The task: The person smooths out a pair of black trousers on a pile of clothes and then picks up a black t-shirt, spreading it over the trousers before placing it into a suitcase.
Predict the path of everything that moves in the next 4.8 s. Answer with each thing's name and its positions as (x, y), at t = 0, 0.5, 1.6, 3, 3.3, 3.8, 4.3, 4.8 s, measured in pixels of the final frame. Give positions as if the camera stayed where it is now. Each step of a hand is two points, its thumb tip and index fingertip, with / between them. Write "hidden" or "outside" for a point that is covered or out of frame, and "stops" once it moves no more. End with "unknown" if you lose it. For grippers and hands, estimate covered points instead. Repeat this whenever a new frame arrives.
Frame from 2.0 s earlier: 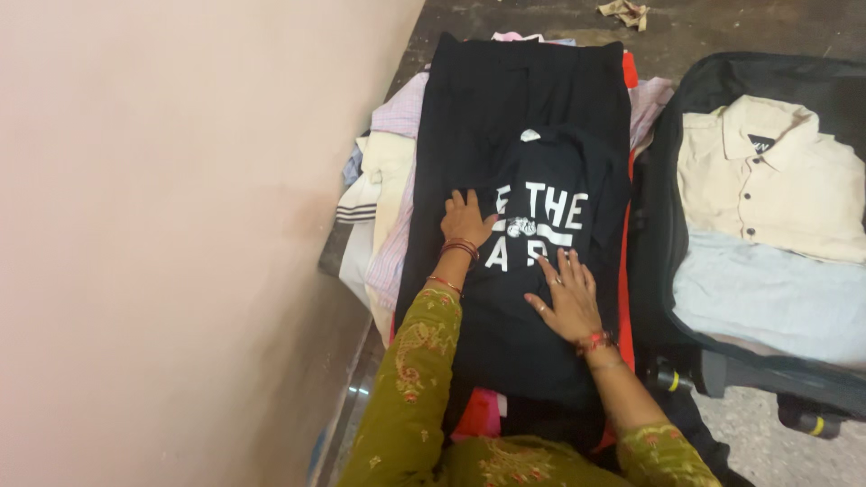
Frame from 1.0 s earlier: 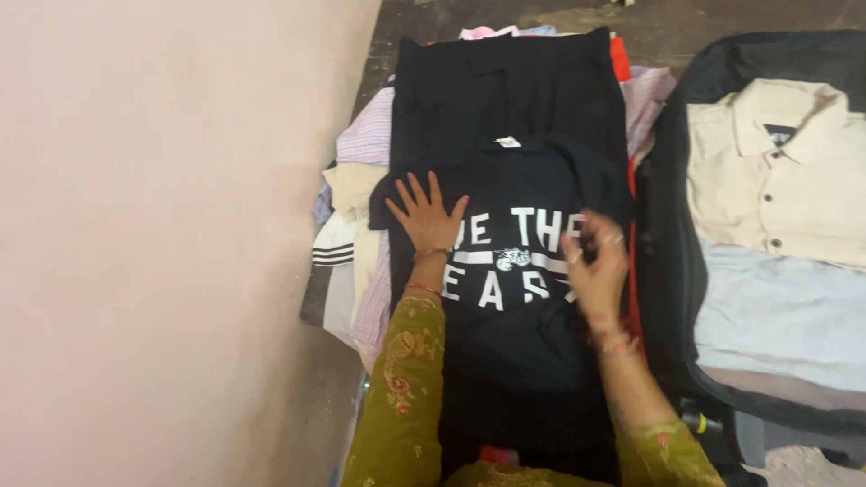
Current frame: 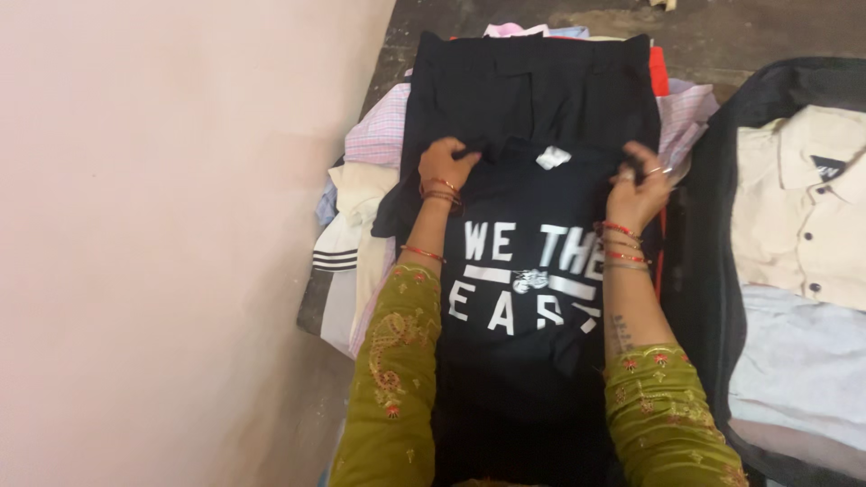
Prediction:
black t-shirt with white lettering: (525, 308) (532, 253) (531, 258) (532, 259) (535, 258) (531, 255) (517, 257) (514, 255)
left hand: (476, 155)/(460, 146) (491, 86)/(446, 38) (518, 252)/(470, 197) (518, 251)/(470, 196) (518, 250)/(464, 196) (515, 247)/(460, 192) (460, 203)/(426, 184) (324, 140)/(318, 141)
right hand: (622, 166)/(626, 147) (599, 93)/(624, 48) (692, 103)/(706, 82) (597, 154)/(640, 106) (639, 108)/(692, 99) (588, 134)/(632, 95) (527, 249)/(553, 210) (528, 248)/(556, 209)

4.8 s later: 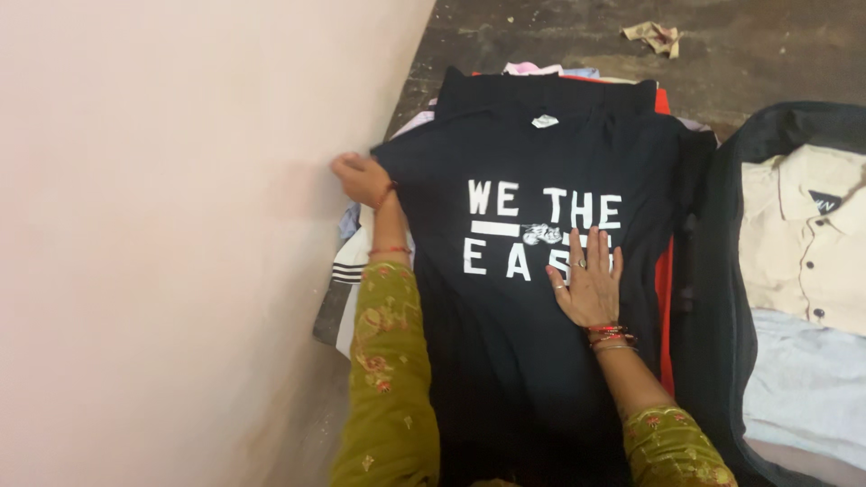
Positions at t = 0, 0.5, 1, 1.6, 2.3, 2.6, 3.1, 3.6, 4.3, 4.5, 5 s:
black t-shirt with white lettering: (534, 273) (541, 277) (538, 277) (536, 272) (532, 284) (521, 296) (523, 311) (517, 300) (521, 292) (523, 292) (514, 278)
left hand: (359, 154)/(353, 155) (483, 134)/(465, 99) (494, 145)/(455, 108) (478, 275)/(457, 239) (454, 329)/(430, 321) (401, 354)/(385, 349) (430, 429)/(431, 405) (387, 414)/(369, 382) (527, 301)/(496, 257) (499, 278)/(476, 242) (484, 191)/(464, 161)
right hand: (549, 267)/(577, 231) (550, 269)/(579, 229) (552, 270)/(580, 231) (547, 264)/(580, 227) (532, 364)/(552, 310) (570, 416)/(585, 380) (608, 454)/(658, 412) (619, 470)/(623, 436) (599, 408)/(621, 364) (575, 342)/(611, 294) (567, 316)/(605, 278)

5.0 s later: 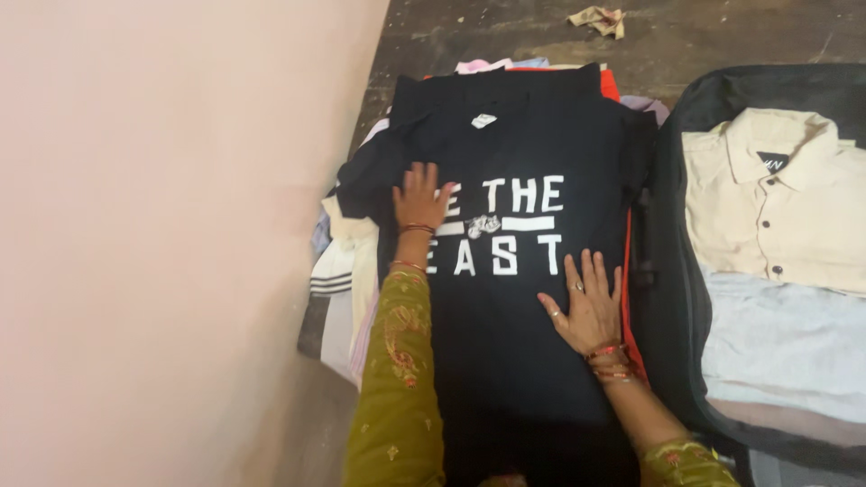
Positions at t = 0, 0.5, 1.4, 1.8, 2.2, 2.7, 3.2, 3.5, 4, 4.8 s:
left hand: (453, 190)/(431, 163) (434, 155)/(425, 124) (626, 154)/(594, 151) (630, 139)/(618, 144) (627, 132)/(618, 112) (636, 161)/(638, 118) (596, 167)/(560, 131) (556, 186)/(525, 142) (534, 192)/(509, 151) (533, 389)/(492, 294)

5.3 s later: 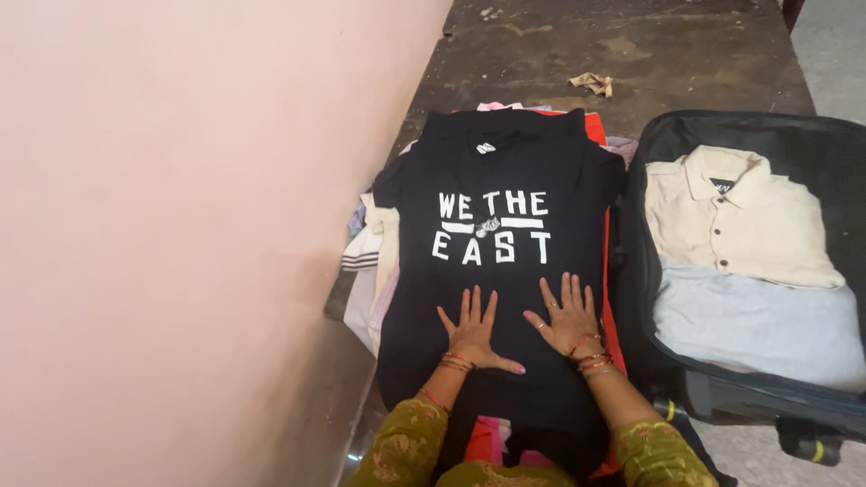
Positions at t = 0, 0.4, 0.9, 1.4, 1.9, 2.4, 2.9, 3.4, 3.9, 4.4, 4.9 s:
left hand: (522, 376)/(491, 292) (529, 377)/(481, 302) (435, 300)/(382, 298) (390, 319)/(375, 318) (495, 332)/(432, 309) (517, 384)/(452, 324) (543, 335)/(509, 285) (473, 277)/(436, 252) (479, 271)/(435, 244) (482, 269)/(436, 239) (480, 269)/(439, 237)
right hand: (526, 314)/(546, 279) (534, 360)/(553, 317) (540, 371)/(559, 325) (541, 377)/(557, 331) (544, 374)/(568, 339) (539, 354)/(561, 317) (543, 374)/(570, 335) (484, 278)/(488, 248) (487, 168)/(508, 142) (446, 178)/(451, 147) (375, 184)/(372, 154)

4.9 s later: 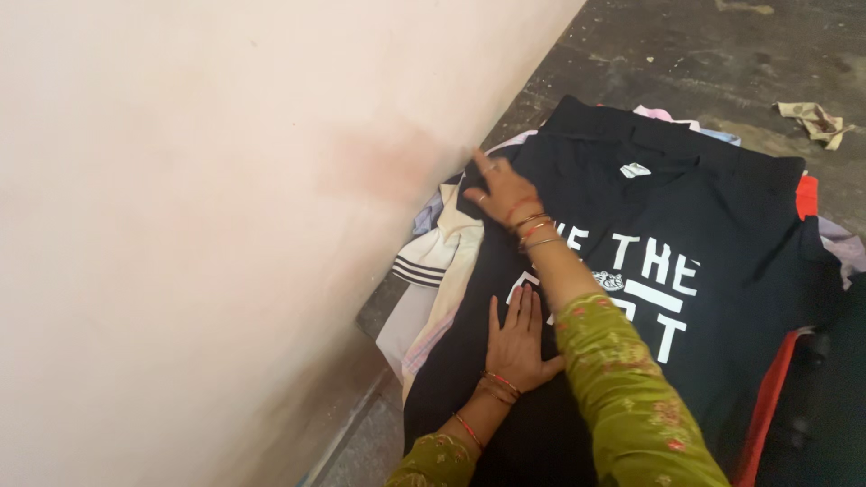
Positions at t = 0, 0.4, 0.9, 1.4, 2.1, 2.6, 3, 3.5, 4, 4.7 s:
black t-shirt with white lettering: (593, 327) (595, 328) (588, 326) (578, 334) (580, 346) (585, 361) (579, 361) (585, 359) (585, 350) (597, 382)
left hand: (572, 355)/(530, 291) (570, 356)/(542, 297) (579, 361)/(528, 296) (574, 365)/(526, 300) (560, 385)/(532, 314) outside/(508, 394) outside/(528, 484) outside (456, 397)/(422, 364) (473, 415)/(456, 368)
right hand: (470, 193)/(478, 153) (456, 188)/(460, 159) (594, 191)/(612, 152) (690, 240)/(726, 239) (624, 465)/(671, 434) outside outside outside outside outside

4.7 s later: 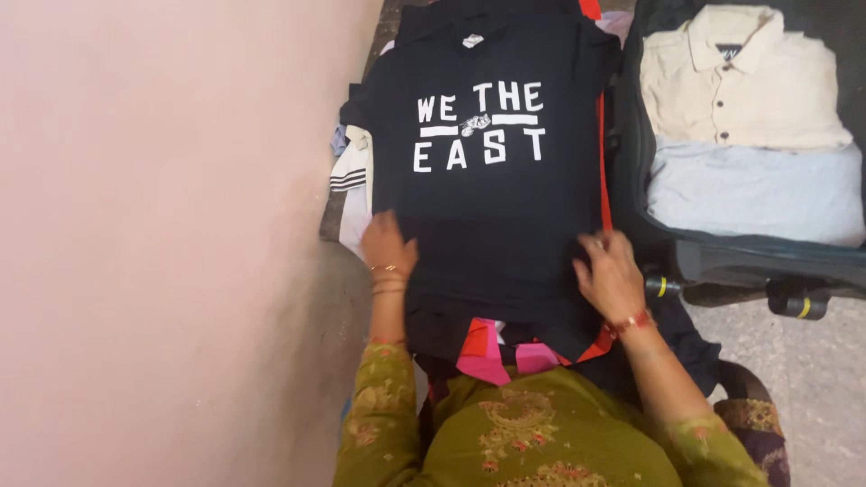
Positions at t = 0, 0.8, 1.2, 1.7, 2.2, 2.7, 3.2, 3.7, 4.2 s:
left hand: (416, 243)/(388, 213) (543, 220)/(499, 190) (549, 239)/(518, 194) (471, 214)/(437, 184) (459, 201)/(424, 176) (451, 187)/(426, 187) (453, 164)/(418, 150) stops
right hand: (578, 264)/(582, 239) (524, 258)/(550, 210) (522, 270)/(558, 217) (517, 293)/(543, 229) (517, 249)/(544, 203) (519, 177)/(549, 143) (537, 120)/(565, 106) (590, 56)/(622, 21) (603, 47)/(613, 48)

